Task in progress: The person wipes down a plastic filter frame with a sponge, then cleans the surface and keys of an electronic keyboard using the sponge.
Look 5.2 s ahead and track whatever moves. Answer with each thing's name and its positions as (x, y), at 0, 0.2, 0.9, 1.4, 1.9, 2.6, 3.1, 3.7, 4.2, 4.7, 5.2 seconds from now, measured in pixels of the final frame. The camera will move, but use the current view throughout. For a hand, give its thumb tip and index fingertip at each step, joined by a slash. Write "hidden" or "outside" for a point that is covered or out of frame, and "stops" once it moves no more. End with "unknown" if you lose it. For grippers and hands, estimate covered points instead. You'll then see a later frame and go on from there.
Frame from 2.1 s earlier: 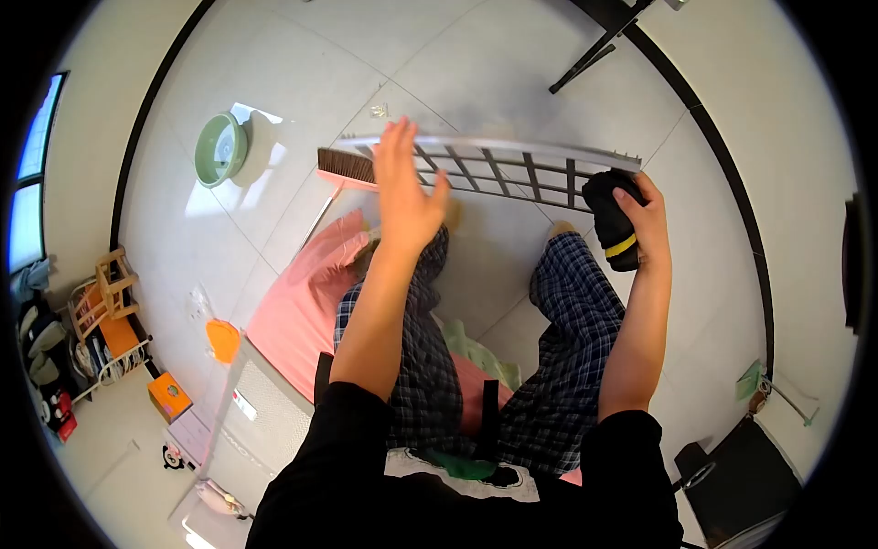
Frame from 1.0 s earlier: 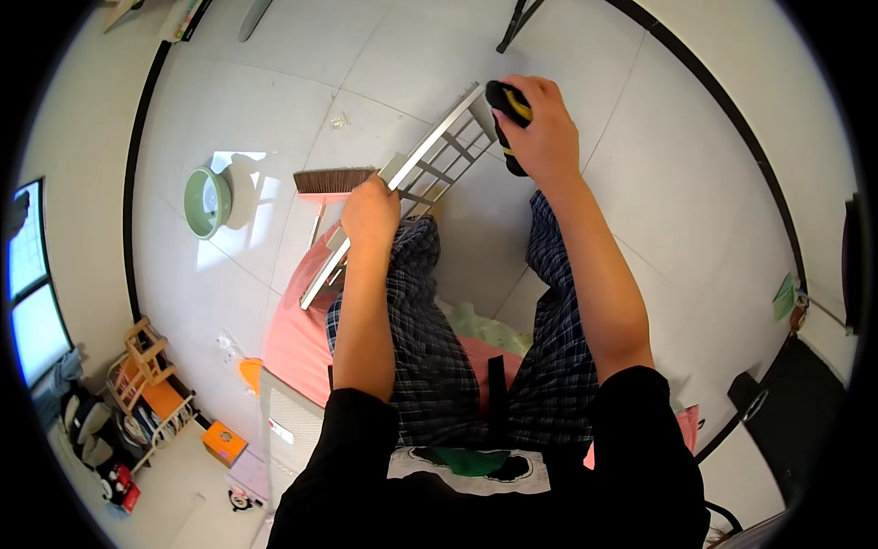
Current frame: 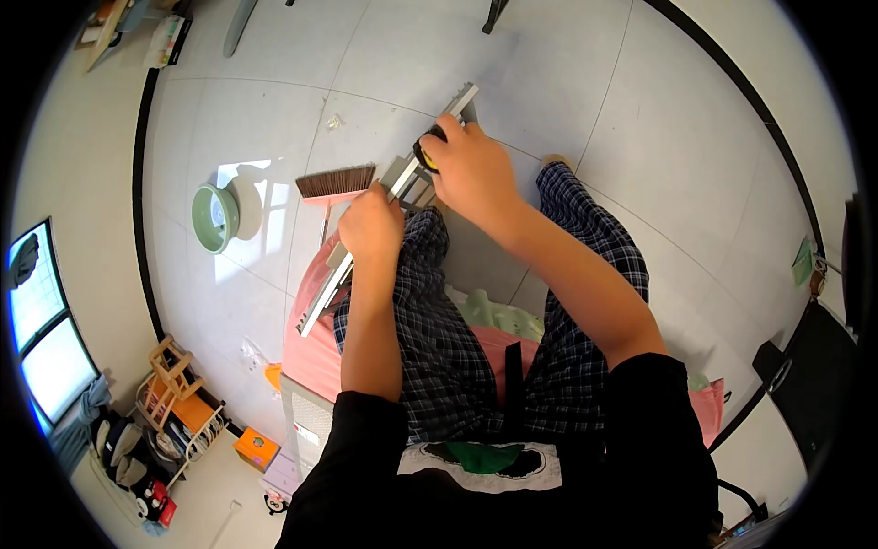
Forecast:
gray plastic filter frame: (402, 192) (408, 194) (406, 191) (406, 192) (396, 185) (401, 185) (409, 197) (439, 159) (420, 164) (470, 193) (467, 198)
black and yellow sponge cloth: (429, 151) (479, 105) (465, 114) (493, 96) (409, 177) (420, 165) (469, 185) (488, 137) (476, 124) (453, 116) (440, 154)
left hand: (388, 197)/(377, 201) (396, 197)/(384, 201) (393, 198)/(382, 203) (392, 199)/(380, 204) (391, 194)/(380, 197) (392, 195)/(386, 196) (403, 196)/(395, 190) (418, 202)/(417, 168) (415, 167)/(393, 126) (458, 196)/(453, 154) (459, 203)/(448, 154)
right hand: (442, 161)/(435, 153) (485, 125)/(478, 102) (472, 130)/(474, 117) (487, 104)/(495, 88) (417, 190)/(414, 172) (425, 177)/(421, 155) (443, 179)/(435, 146) (470, 138)/(460, 106) (465, 115)/(462, 79) (453, 128)/(443, 102) (446, 165)/(432, 146)

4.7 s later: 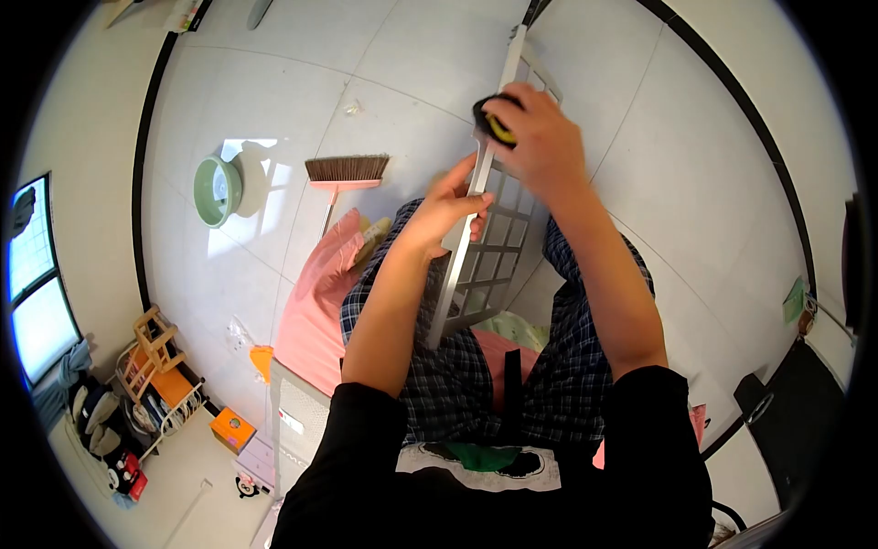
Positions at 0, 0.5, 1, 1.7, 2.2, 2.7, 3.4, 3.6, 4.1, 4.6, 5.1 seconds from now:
gray plastic filter frame: (501, 199) (496, 204) (477, 191) (501, 190) (494, 187) (482, 190) (471, 183) (457, 182) (457, 161) (455, 142) (448, 143)
black and yellow sponge cloth: (498, 121) (480, 156) (473, 168) (508, 122) (501, 136) (484, 158) (486, 153) (481, 164) (472, 177) (460, 199) (451, 214)
left hand: (491, 201)/(486, 158) (490, 207)/(481, 158) (481, 209)/(480, 170) (490, 208)/(488, 158) (491, 214)/(481, 162) (480, 206)/(477, 165) (440, 154)/(464, 159) (443, 158)/(456, 157) (442, 163)/(453, 144) (430, 151)/(444, 130) (433, 163)/(439, 136)
right hand: (495, 132)/(492, 106) (484, 168)/(474, 147) (473, 180)/(465, 156) (508, 132)/(503, 106) (505, 146)/(499, 128) (486, 174)/(481, 152) (482, 163)/(482, 142) (477, 172)/(475, 150) (472, 181)/(472, 160) (455, 212)/(453, 192) (456, 226)/(449, 201)

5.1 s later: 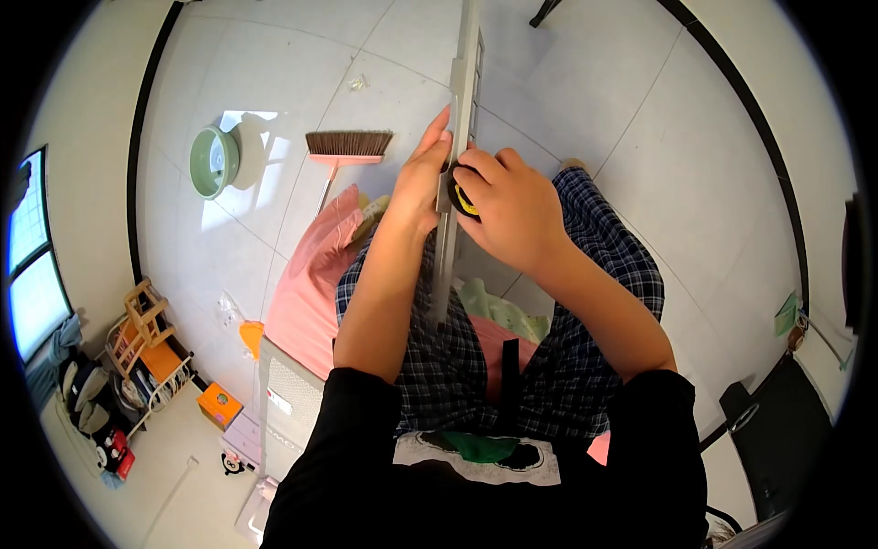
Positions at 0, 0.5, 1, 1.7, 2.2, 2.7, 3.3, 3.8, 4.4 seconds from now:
gray plastic filter frame: (464, 121) (461, 123) (430, 120) (428, 110) (395, 106) (362, 118) (384, 110) (380, 107) (396, 103)
black and yellow sponge cloth: (464, 195) (496, 190) (473, 190) (464, 214) (461, 228) (459, 236) (456, 218) (464, 235) (486, 228)
left hand: (447, 140)/(453, 113) (456, 135)/(446, 106) (429, 132)/(403, 102) (425, 129)/(396, 97) (392, 122)/(362, 101) (359, 126)/(332, 105) (381, 128)/(357, 105) (378, 124)/(353, 99) (386, 123)/(368, 94)
right hand: (468, 208)/(463, 181) (483, 154)/(493, 135) (456, 186)/(459, 171) (447, 205)/(449, 188) (443, 222)/(444, 202) (438, 222)/(440, 203) (432, 199)/(433, 179) (441, 224)/(439, 205) (458, 218)/(458, 197)

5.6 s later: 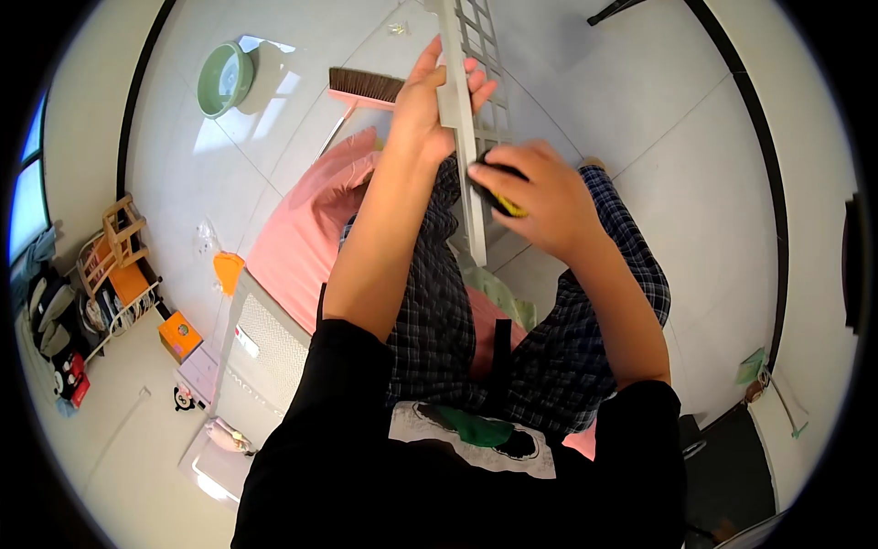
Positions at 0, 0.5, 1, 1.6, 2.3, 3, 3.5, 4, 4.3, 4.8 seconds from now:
gray plastic filter frame: (471, 82) (469, 80) (461, 65) (433, 76) (422, 97) (477, 80) (535, 70) (563, 102) (572, 118) (529, 101)
black and yellow sponge cloth: (498, 187) (545, 180) (517, 178) (521, 189) (549, 212) (559, 169) (591, 132) (665, 174) (676, 156) (684, 122)
left hand: (451, 63)/(447, 39) (454, 60)/(428, 29) (453, 69)/(419, 38) (417, 60)/(382, 39) (337, 78)/(341, 68) (370, 65)/(380, 56) (438, 66)/(432, 60) (486, 116)/(475, 62) (511, 120)/(498, 92) (471, 56)/(495, 72)
right hand: (492, 210)/(474, 181) (526, 154)/(539, 132) (498, 145)/(509, 137) (498, 165)/(509, 157) (533, 197)/(538, 181) (545, 164)/(551, 126) (591, 147)/(592, 119) (671, 128)/(664, 122) (701, 114)/(699, 103) (716, 118)/(694, 94)

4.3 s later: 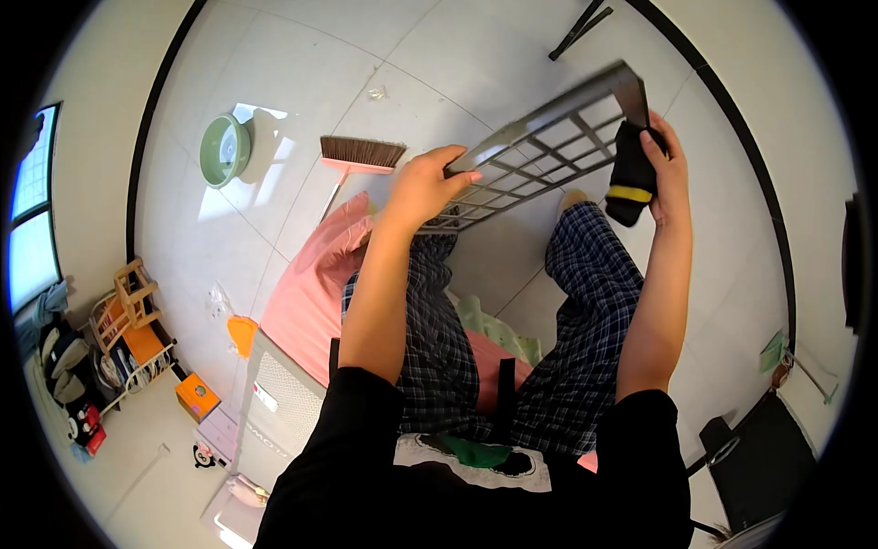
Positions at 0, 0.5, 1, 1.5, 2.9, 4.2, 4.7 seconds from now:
gray plastic filter frame: (528, 162) (488, 155) (504, 145) (501, 136) (507, 113) (506, 207) (510, 205)
black and yellow sponge cloth: (632, 173) (634, 139) (626, 151) (634, 157) (570, 158) (528, 166) (532, 164)
left hand: (475, 175)/(462, 151) (431, 124)/(456, 133) (430, 121)/(463, 121) (402, 124)/(441, 110) (436, 126)/(478, 132) (513, 176)/(503, 194) (508, 167)/(509, 199)
right hand: (648, 127)/(646, 116) (663, 126)/(639, 109) (650, 132)/(613, 111) (656, 133)/(620, 117) (564, 133)/(578, 115) (531, 181)/(527, 162) (536, 181)/(530, 158)

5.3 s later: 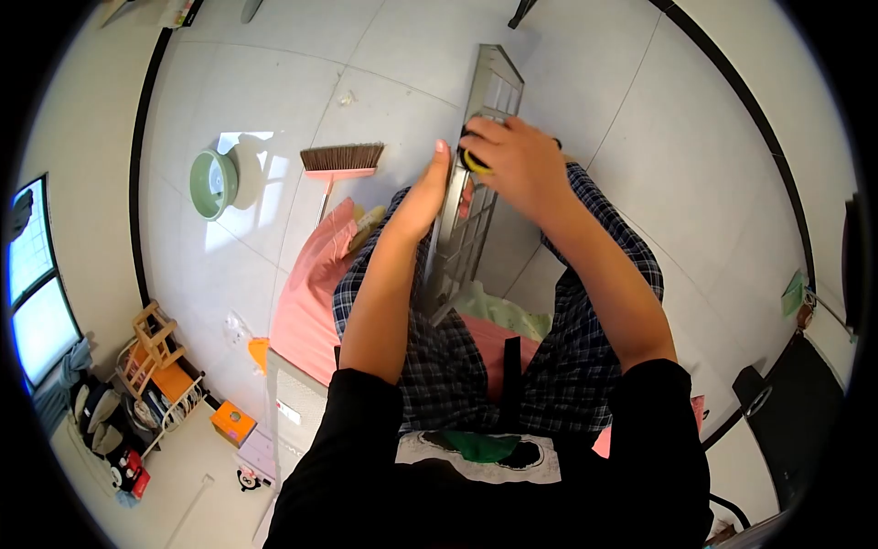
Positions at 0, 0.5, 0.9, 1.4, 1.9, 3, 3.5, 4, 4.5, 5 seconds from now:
gray plastic filter frame: (472, 189) (470, 186) (471, 187) (438, 148) (423, 148) (457, 186) (434, 188) (435, 186) (466, 193) (464, 198)
black and yellow sponge cloth: (475, 151) (477, 145) (485, 136) (507, 171) (507, 173) (473, 145) (448, 194) (448, 204) (471, 151) (468, 162)
left hand: (440, 143)/(473, 176) (439, 142)/(472, 178) (446, 143)/(474, 179) (413, 135)/(427, 128) (374, 124)/(398, 109) (443, 146)/(463, 139) (429, 150)/(443, 152) (427, 149)/(440, 159) (444, 143)/(461, 129) (444, 150)/(455, 142)
right hand: (484, 169)/(470, 145) (483, 157)/(473, 140) (489, 149)/(481, 125) (503, 136)/(479, 118) (530, 129)/(475, 116) (476, 165)/(471, 132) (460, 208)/(446, 200) (464, 216)/(443, 210) (480, 171)/(467, 152) (480, 177)/(463, 166)

